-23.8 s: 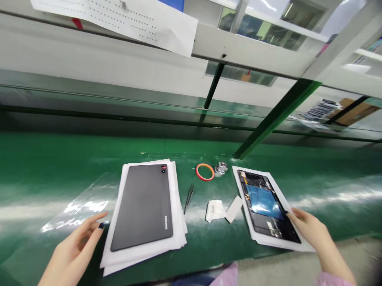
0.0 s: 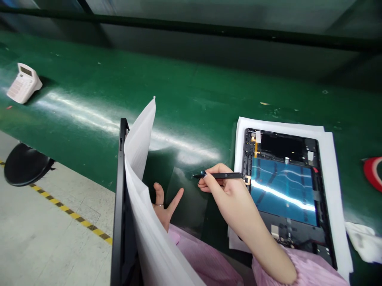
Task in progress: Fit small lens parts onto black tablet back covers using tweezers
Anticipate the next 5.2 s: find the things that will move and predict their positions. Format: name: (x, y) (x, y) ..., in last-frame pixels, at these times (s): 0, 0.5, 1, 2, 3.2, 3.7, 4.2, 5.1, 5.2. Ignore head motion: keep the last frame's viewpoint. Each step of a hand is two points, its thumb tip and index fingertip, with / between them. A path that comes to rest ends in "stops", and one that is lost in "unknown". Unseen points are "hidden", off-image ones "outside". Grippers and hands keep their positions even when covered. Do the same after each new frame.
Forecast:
black tablet back cover: (122, 207) (120, 206) (119, 206) (116, 206) (115, 207) (113, 206) stops
white foam sheet: (146, 203) (144, 203) (143, 201) (138, 201) (138, 204) (134, 201) stops
left hand: (125, 200)/(133, 194) (125, 200)/(134, 193) (125, 199)/(135, 193) (114, 204)/(130, 192) (116, 199)/(134, 190) stops

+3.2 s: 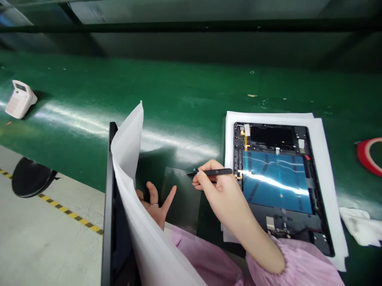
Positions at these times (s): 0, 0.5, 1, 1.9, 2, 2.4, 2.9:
white foam sheet: (135, 205) (131, 203) (129, 202) stops

